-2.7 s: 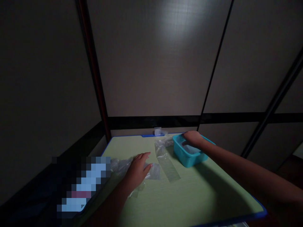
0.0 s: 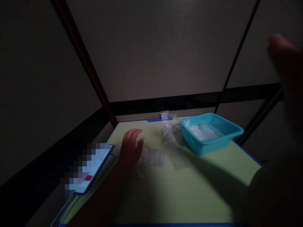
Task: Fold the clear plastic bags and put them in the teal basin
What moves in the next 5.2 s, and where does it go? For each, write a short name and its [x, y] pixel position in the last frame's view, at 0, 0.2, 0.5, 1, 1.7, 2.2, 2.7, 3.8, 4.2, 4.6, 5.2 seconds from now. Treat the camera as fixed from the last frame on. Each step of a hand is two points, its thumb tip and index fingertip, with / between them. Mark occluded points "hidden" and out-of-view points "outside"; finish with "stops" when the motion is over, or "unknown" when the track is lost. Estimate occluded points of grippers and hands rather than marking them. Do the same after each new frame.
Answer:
long clear plastic bag: [174, 151] [174, 151] [171, 148] [182, 181] [181, 158] [177, 176] [177, 174] [184, 179] [187, 179] [170, 168] [166, 187]
left hand: [142, 138]/[143, 132] [144, 140]/[145, 136] [158, 155]/[161, 150] [170, 181]/[173, 160] [158, 161]/[163, 156] [159, 160]/[159, 149] [188, 221]/[191, 178] outside/[181, 178] outside/[183, 178] outside/[190, 187] outside

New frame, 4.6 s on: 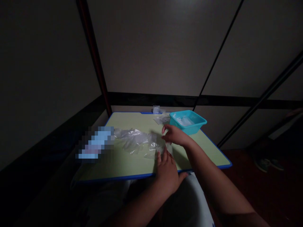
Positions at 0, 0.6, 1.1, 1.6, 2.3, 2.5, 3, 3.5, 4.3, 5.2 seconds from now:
long clear plastic bag: [160, 145] [157, 155] [162, 154] [164, 153] [167, 158] [163, 159] [155, 157] [154, 156] [153, 156] [200, 118]
left hand: [189, 173]/[173, 154] [181, 193]/[175, 169] [174, 180]/[165, 151] [172, 184]/[164, 149] [170, 184]/[168, 156] [168, 183]/[160, 152] [162, 181]/[159, 160] [162, 183]/[160, 164] [159, 180]/[157, 161] [185, 132]/[188, 123]
right hand: [162, 138]/[163, 133] [145, 145]/[149, 143] [168, 159]/[164, 145] [169, 176]/[168, 153] [174, 166]/[170, 165] [166, 159]/[164, 161] [154, 154]/[153, 157] [149, 154]/[150, 155] [158, 183]/[153, 155] [207, 116]/[206, 117]

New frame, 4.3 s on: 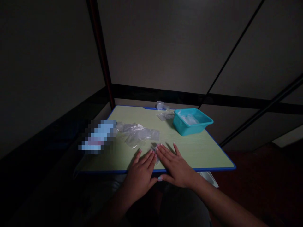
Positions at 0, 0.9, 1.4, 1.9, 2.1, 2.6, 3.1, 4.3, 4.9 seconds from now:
long clear plastic bag: [156, 153] [208, 117] [188, 120] [188, 122] [189, 121] [188, 121] [188, 121] hidden hidden
left hand: [160, 177]/[159, 158] [190, 131]/[194, 122] [164, 130]/[166, 125] [144, 142]/[148, 136] [144, 146]/[147, 139] [144, 148]/[146, 143] [143, 148]/[146, 143] [144, 149]/[146, 143] [143, 148]/[145, 137]
right hand: [160, 180]/[156, 152] [216, 116]/[214, 117] [185, 119]/[183, 120] [181, 119]/[179, 118] [183, 116]/[180, 116] [178, 110]/[173, 111] [187, 109]/[183, 103] [196, 107]/[194, 109] unknown

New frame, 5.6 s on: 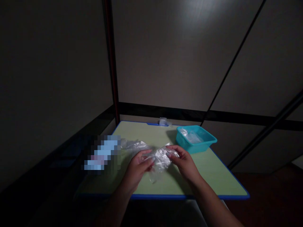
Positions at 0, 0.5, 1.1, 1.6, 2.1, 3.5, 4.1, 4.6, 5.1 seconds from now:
crinkled clear plastic bag: [160, 160] [163, 166] [166, 167] [163, 163] [162, 164] [158, 174] [166, 191] [191, 189] [196, 145]
left hand: [151, 157]/[150, 150] [167, 187]/[163, 164] [181, 203]/[165, 165] [182, 203]/[167, 168] [182, 206]/[170, 167] [162, 205]/[158, 172] [161, 196]/[170, 180] [185, 187]/[193, 189] [188, 147]/[190, 151]
right hand: [169, 155]/[167, 149] [168, 176]/[166, 160] [173, 166]/[178, 167] [168, 166]/[165, 157] [162, 178]/[162, 159] [167, 189]/[161, 162] [175, 200]/[164, 187] [194, 189]/[192, 189] [205, 147]/[206, 149]

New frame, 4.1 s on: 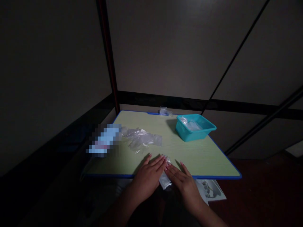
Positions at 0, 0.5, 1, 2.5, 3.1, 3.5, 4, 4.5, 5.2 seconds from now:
crinkled clear plastic bag: [165, 173] [189, 171] [196, 131] hidden [190, 124] hidden hidden hidden hidden
clear plastic bag: [153, 139] [153, 139] [153, 139] [153, 139] [160, 165] [171, 161] [157, 158] [159, 158] [166, 158]
left hand: [161, 176]/[169, 163] [183, 169]/[190, 170] [187, 133]/[189, 137] [148, 154]/[146, 145] [148, 158]/[144, 144] [168, 166]/[169, 157] [149, 156]/[148, 151] [155, 151]/[152, 158] [167, 147]/[165, 159]
right hand: [173, 180]/[163, 169] [191, 170]/[189, 171] [204, 133]/[205, 135] [178, 126]/[178, 122] [174, 182]/[169, 161] [179, 159]/[176, 161] [176, 148]/[175, 141] [159, 183]/[159, 159] [173, 171]/[174, 161]

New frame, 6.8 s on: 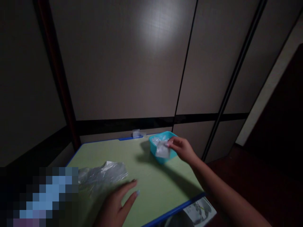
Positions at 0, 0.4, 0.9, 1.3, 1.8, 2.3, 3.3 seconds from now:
small folded clear plastic bag: hidden hidden hidden hidden [129, 173] [143, 188] [169, 138]
left hand: [136, 193]/[138, 183] [112, 191]/[113, 183] [109, 190]/[111, 181] [108, 194]/[108, 182] [118, 207]/[121, 189] [117, 208]/[120, 186] [112, 196]/[115, 177]
right hand: [165, 145]/[167, 148] [158, 140]/[160, 140] [157, 143]/[159, 142] unknown

